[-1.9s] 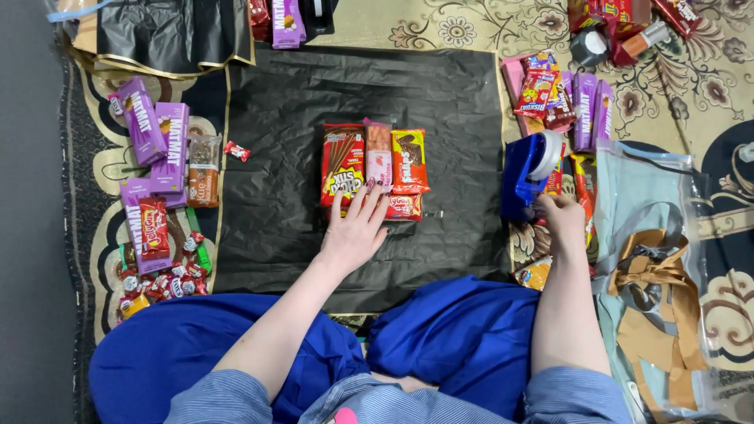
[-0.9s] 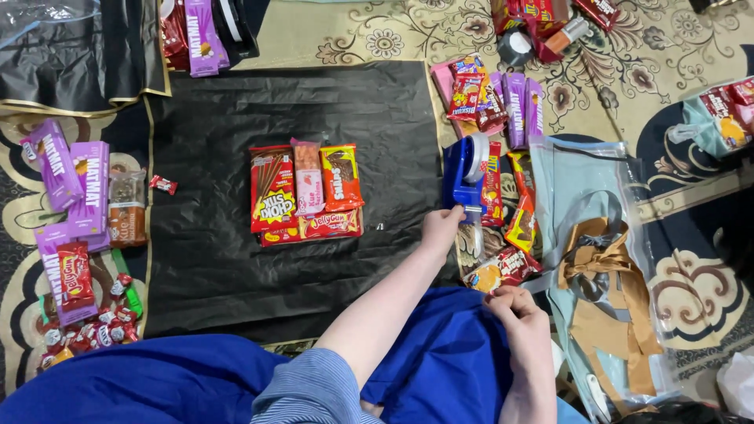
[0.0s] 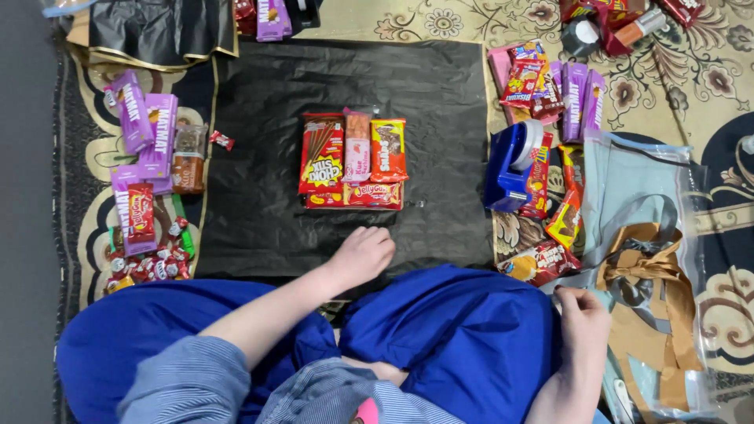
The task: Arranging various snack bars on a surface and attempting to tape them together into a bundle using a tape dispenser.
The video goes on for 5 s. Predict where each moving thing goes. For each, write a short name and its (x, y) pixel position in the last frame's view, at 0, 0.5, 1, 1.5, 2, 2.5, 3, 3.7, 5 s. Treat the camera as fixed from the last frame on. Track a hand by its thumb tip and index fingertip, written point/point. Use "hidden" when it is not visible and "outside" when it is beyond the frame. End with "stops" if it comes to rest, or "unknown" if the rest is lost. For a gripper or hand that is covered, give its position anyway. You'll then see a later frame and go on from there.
orange and yellow Snaps packet: (389, 150) (389, 150) (389, 150) (389, 150) (389, 150) (389, 150) (389, 150) (389, 150) (402, 127)
pink wafer bar: (357, 146) (357, 146) (357, 146) (357, 146) (357, 146) (357, 146) (357, 146) (357, 146) (372, 122)
left hand: (391, 252)/(389, 249) (353, 297)/(359, 271) (500, 209)/(500, 208) (519, 202)/(517, 205) (523, 201)/(521, 209) (507, 215)/(504, 217) (396, 123)/(391, 110) (314, 137)/(311, 128) (405, 173)/(411, 122)
right hand: (564, 291)/(560, 296) (575, 288)/(570, 289) (545, 288)/(541, 282) (531, 292)/(527, 301) (532, 288)/(531, 300) (535, 292)/(534, 304) (496, 194)/(494, 185) (434, 144)/(429, 141) (454, 138)/(451, 144)

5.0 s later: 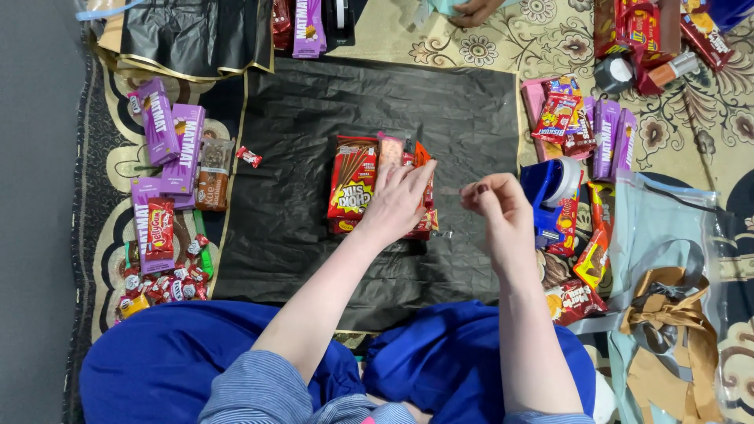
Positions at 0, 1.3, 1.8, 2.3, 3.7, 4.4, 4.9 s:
orange and yellow Snaps packet: (423, 165) (431, 177) (429, 177) (423, 179) (425, 175) (420, 187) (420, 187)
pink wafer bar: (390, 155) (388, 174) (388, 174) (392, 159) (393, 157) (389, 182) (389, 182)
left hand: (422, 209)/(433, 160) (393, 232)/(399, 224) (385, 212)/(386, 193) (415, 203)/(415, 180) (426, 209)/(426, 168) (399, 247)/(398, 226) (380, 236)/(372, 228)
right hand: (481, 184)/(478, 191) (449, 184)/(463, 163) (446, 180)/(455, 162) (437, 185)/(448, 167) (534, 192)/(521, 189) (547, 200)/(555, 200) (427, 244)/(450, 224)

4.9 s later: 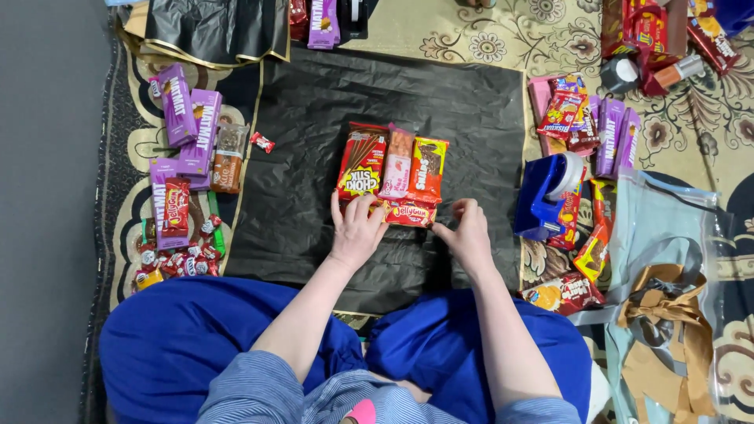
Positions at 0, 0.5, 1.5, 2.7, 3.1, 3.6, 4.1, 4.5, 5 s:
strip of clear tape: hidden hidden hidden hidden (475, 255) (447, 257) (444, 252) (425, 252) (435, 253)
left hand: (388, 219)/(381, 210) (390, 217)/(385, 205) (422, 283)/(435, 264) (457, 208)/(460, 195) (451, 244)/(470, 250) (427, 277)/(428, 270) (383, 311)/(378, 309) (391, 308)/(385, 306) (391, 312)/(386, 311)
right hand: (433, 228)/(456, 210) (432, 227)/(456, 207) (542, 264)/(549, 272) (456, 401)/(459, 392) (493, 246)/(495, 248) (479, 254)/(485, 254) (486, 240)/(483, 237) (447, 233)/(450, 232) (469, 226)/(465, 221)

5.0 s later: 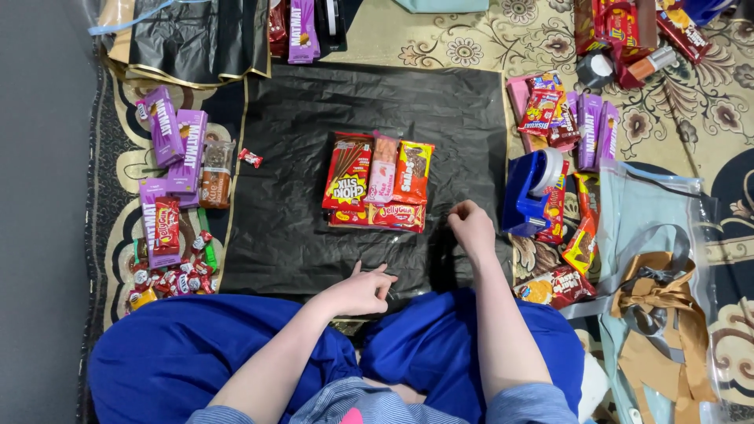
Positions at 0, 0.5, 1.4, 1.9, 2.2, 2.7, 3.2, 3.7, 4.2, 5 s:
strip of clear tape: (422, 247) (415, 247) (373, 220) (376, 221) (375, 250) hidden hidden hidden hidden hidden
left hand: (381, 308)/(376, 307) (380, 293)/(378, 293) (323, 225)/(323, 228) (323, 226)/(326, 228) (370, 260)/(370, 261) (398, 284)/(408, 260) (393, 311)/(383, 260) (387, 312)/(381, 260) (387, 310)/(381, 259) (396, 319)/(385, 267)
right hand: (454, 219)/(451, 215) (443, 222)/(439, 218) (430, 231)/(428, 221) (451, 215)/(452, 206) (384, 258)/(375, 227) (480, 221)/(485, 222) (552, 235)/(550, 231) (578, 222)/(574, 229) (568, 227)/(576, 223) (573, 252)/(575, 256)

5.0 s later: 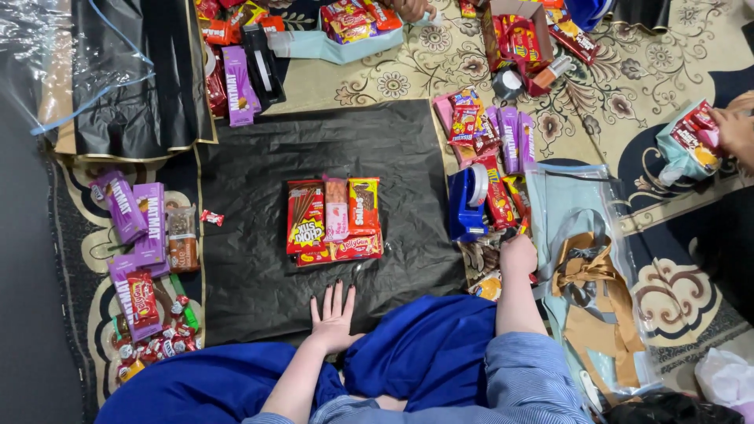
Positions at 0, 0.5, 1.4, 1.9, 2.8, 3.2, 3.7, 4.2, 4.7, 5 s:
blue tape dispenser: (465, 206) (465, 206) (461, 205) (460, 204) (458, 202) (467, 207) (390, 301) (382, 319) (388, 342) (405, 307)
clear tape roll with blue core: (477, 185) (477, 185) (477, 183) (477, 176) (477, 181) (496, 193) (413, 279) (406, 293) (422, 307) (487, 260)
right hand: (510, 244)/(512, 247) (474, 202)/(480, 200) (481, 180)/(490, 182) (474, 185)/(489, 183) (460, 194)/(488, 188) (479, 207)/(495, 206) (402, 301)/(415, 293) (396, 306)/(418, 309) (442, 309)/(437, 252) (530, 261)/(497, 241)

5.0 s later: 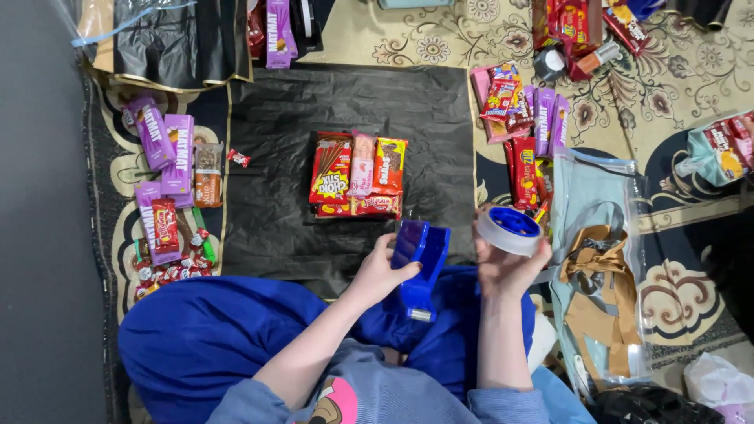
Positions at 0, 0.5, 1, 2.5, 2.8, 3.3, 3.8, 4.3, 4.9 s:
blue tape dispenser: (418, 267) (452, 211) (447, 204) stops
clear tape roll with blue core: (510, 230) (503, 231) (463, 238) (408, 256) (413, 250) (439, 265) (441, 267) (440, 261) (437, 259)
left hand: (421, 269)/(399, 240) (457, 211)/(439, 199) (464, 240)/(447, 214) (416, 253)/(383, 238) (418, 253)/(386, 232) (422, 294)/(425, 225) (419, 284)/(437, 240) (413, 248)/(429, 224) (412, 242)/(420, 228)
right hand: (550, 238)/(519, 217) (535, 234)/(522, 217) (464, 258)/(486, 207) (437, 277)/(433, 281) (434, 277)/(433, 284) (427, 305)/(463, 230) (424, 302)/(455, 229) (444, 292)/(443, 227) (415, 293)/(468, 231)

